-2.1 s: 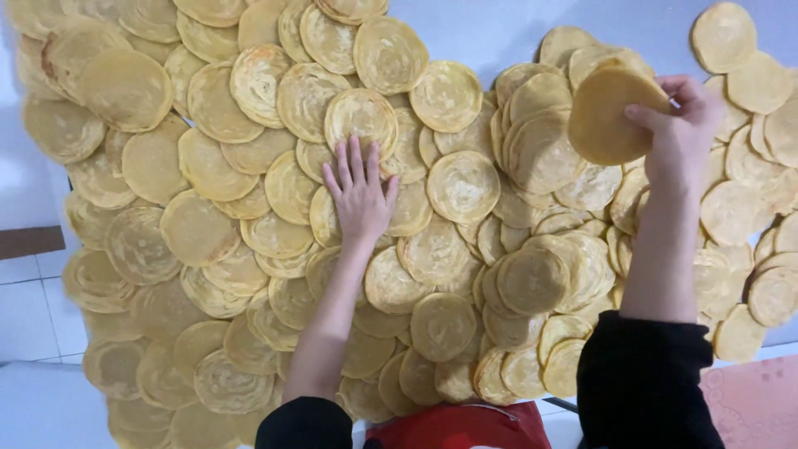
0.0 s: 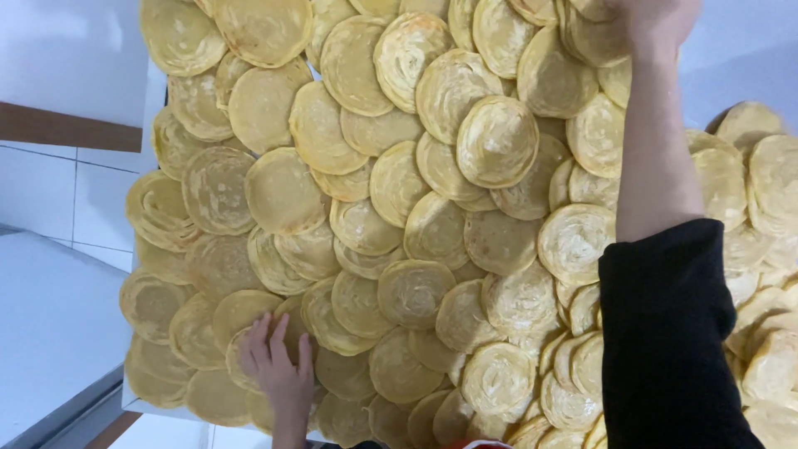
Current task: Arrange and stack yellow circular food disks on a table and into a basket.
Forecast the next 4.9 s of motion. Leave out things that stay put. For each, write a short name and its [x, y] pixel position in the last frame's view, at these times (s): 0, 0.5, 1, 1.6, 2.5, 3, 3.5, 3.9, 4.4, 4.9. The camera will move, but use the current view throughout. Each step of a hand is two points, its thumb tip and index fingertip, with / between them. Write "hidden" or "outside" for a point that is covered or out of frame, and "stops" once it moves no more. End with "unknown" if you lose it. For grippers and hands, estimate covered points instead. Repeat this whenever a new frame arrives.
small stack of yellow flatbreads: [776, 185] [776, 185] [764, 188] [750, 191] [681, 16] [661, 12] [645, 9] hidden hidden hidden
round yellow flatbread: hidden hidden hidden hidden hidden hidden [692, 55] [667, 109] [667, 109] hidden
small stack of yellow flatbreads: [716, 187] [716, 187] [716, 187] [716, 187] [716, 187] [716, 187] [716, 187] [716, 187] [719, 228] [767, 219]
left hand: [304, 335]/[284, 316] [302, 328]/[283, 313] [296, 326]/[278, 312] [292, 333]/[274, 320] [311, 344]/[292, 330] [323, 344]/[303, 329] [319, 340]/[300, 325] [313, 334]/[296, 321] [326, 336]/[310, 322] [328, 341]/[313, 328]

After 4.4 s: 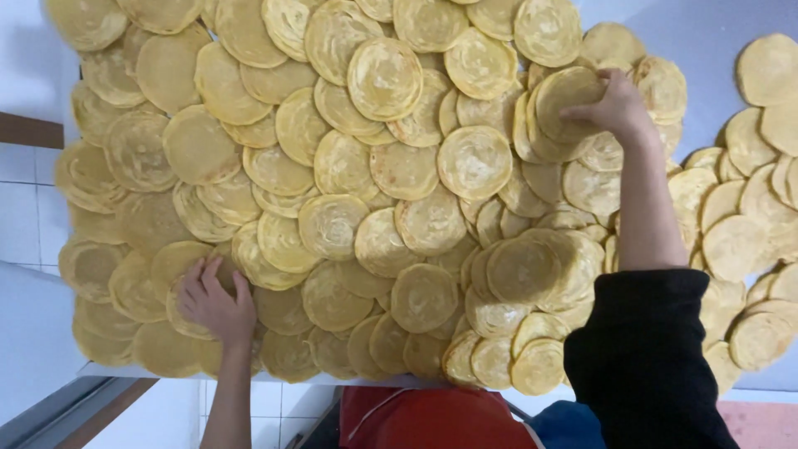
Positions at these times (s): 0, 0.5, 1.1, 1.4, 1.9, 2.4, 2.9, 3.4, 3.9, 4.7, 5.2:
small stack of yellow flatbreads: [571, 105] [581, 71] [544, 61] [579, 51] stops
small stack of yellow flatbreads: [661, 87] [661, 87] [661, 87] [644, 88] [681, 73] hidden hidden hidden hidden hidden hidden
small stack of yellow flatbreads: hidden hidden hidden hidden hidden hidden hidden hidden [644, 129] [633, 105] [637, 76]
right hand: [561, 122]/[602, 72] [598, 56]/[627, 48] [547, 64]/[572, 57] [633, 66]/[696, 51] [671, 92]/[686, 79] [647, 8]/[665, 2] [607, 113]/[626, 119] unknown

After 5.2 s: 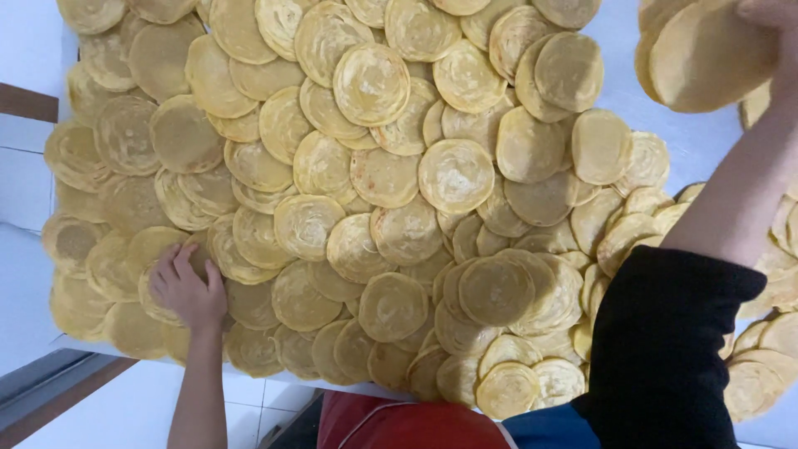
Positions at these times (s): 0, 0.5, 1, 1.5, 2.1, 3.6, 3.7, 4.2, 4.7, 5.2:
small stack of yellow flatbreads: [623, 97] [632, 71] [625, 49] stops
oval yellow flatbread: [601, 146] [601, 146] [601, 146] [601, 146] [601, 146] [601, 146] [601, 146] [592, 141] [569, 74] [571, 60]
smooth yellow flatbread: [530, 143] [530, 143] [530, 143] [530, 143] [530, 143] [530, 143] [530, 143] [530, 143] [530, 143] [537, 108]
left hand: [210, 262]/[194, 251] [213, 262]/[195, 249] [212, 261]/[195, 249] [211, 257]/[193, 245] [210, 257]/[195, 246] [213, 264]/[197, 253] [214, 264]/[198, 253] [213, 251]/[194, 240] stops

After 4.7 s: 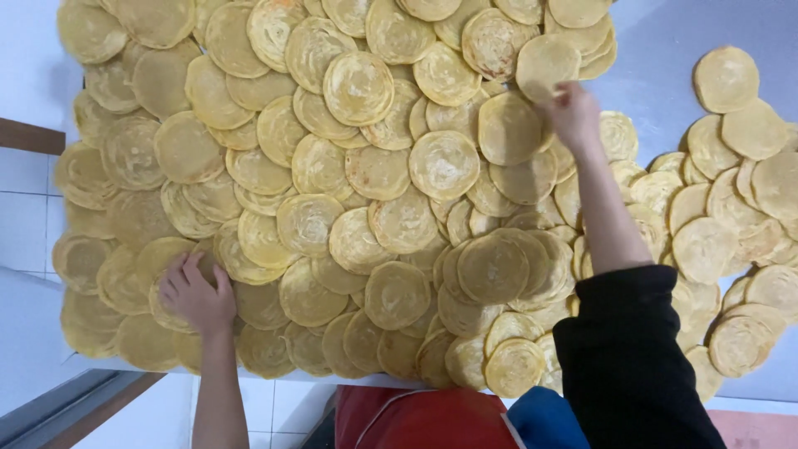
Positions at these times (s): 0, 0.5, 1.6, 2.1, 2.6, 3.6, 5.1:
smooth yellow flatbread: [510, 128] [519, 100] [523, 74] hidden hidden hidden hidden
round yellow flatbread: [493, 268] [493, 268] [493, 268] [493, 268] [514, 291] outside hidden
small stack of yellow flatbreads: [738, 345] [738, 345] [738, 345] [738, 345] [738, 345] [738, 345] [715, 361]
left hand: [217, 267]/[200, 257] [216, 263]/[198, 253] [212, 249]/[195, 239] [271, 229]/[265, 215] [489, 250]/[527, 213] [668, 384]/[685, 381] [752, 421]/[751, 423]
right hand: [540, 107]/[567, 82] [534, 87]/[545, 84] [541, 193]/[583, 171] [506, 366]/[540, 348] [614, 425]/[629, 409] [750, 433]/[752, 414] [764, 372]/[784, 349]

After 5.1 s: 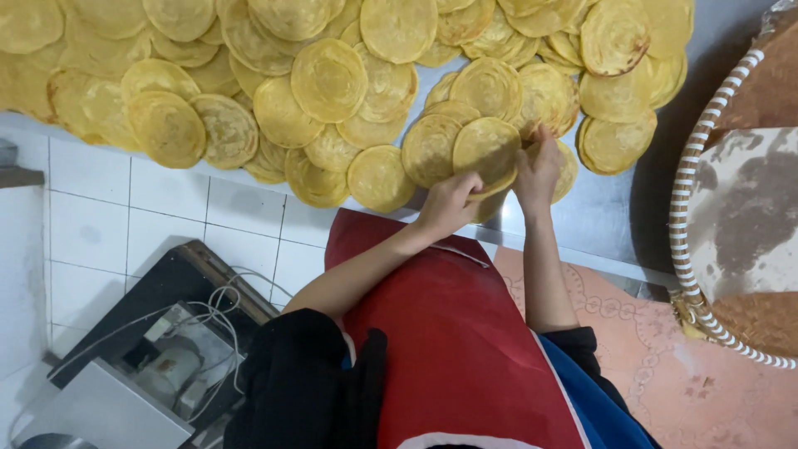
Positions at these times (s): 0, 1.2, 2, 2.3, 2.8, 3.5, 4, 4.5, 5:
small stack of yellow flatbreads: [486, 155] [408, 196] [408, 196] [408, 196] [408, 196] hidden hidden hidden hidden
small stack of yellow flatbreads: [486, 90] [486, 90] [486, 90] [377, 44] outside outside hidden hidden hidden
left hand: [480, 195]/[476, 194] [409, 116]/[397, 106] [251, 111]/[247, 105] outside outside outside outside outside outside
right hand: [515, 154]/[537, 125] [501, 152]/[522, 123] [443, 66]/[477, 32] [443, 70]/[464, 57] outside outside outside outside outside

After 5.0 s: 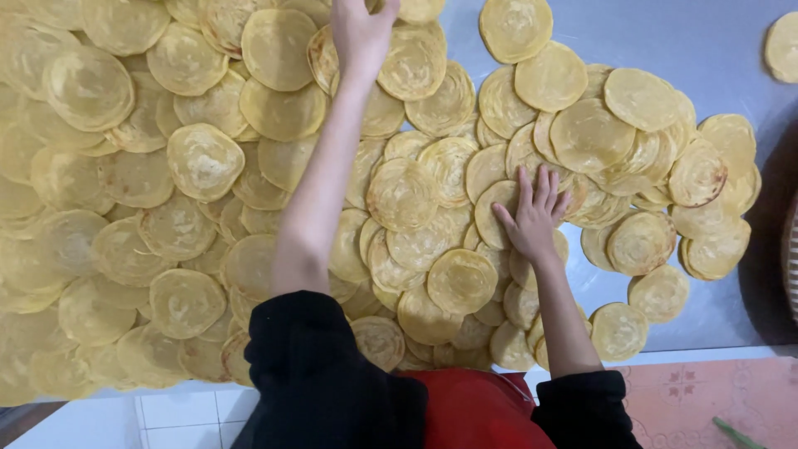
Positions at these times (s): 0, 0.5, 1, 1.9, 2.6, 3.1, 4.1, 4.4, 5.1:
swirled yellow flatbread: [448, 171] [443, 168] [405, 148] [405, 148] hidden hidden hidden hidden hidden
round yellow flatbread: [503, 213] [500, 222] [569, 249] stops
round yellow flatbread: [461, 281] [461, 281] [461, 281] [481, 324] [435, 233] [403, 238] stops
small stack of yellow flatbreads: hidden hidden hidden hidden [460, 354] [605, 333] [650, 308] [719, 343] [735, 333]
round yellow flatbread: hidden hidden hidden hidden hidden hidden [472, 267] [510, 300] [596, 415]
left hand: [404, 22]/[384, 1] [421, 186]/[421, 165] [397, 235]/[358, 202] [487, 370]/[482, 332] [456, 364]/[439, 355] [467, 366]/[445, 312] [482, 289]/[453, 291] [536, 317]/[519, 319] [701, 411]/[672, 410]
right hand: [493, 205]/[522, 169] [523, 221]/[531, 209] [516, 262]/[530, 238] [501, 327]/[500, 302] [489, 274]/[493, 235] [614, 351]/[628, 327] [677, 330]/[699, 325] [772, 350]/[790, 338] [743, 343]/[771, 328]

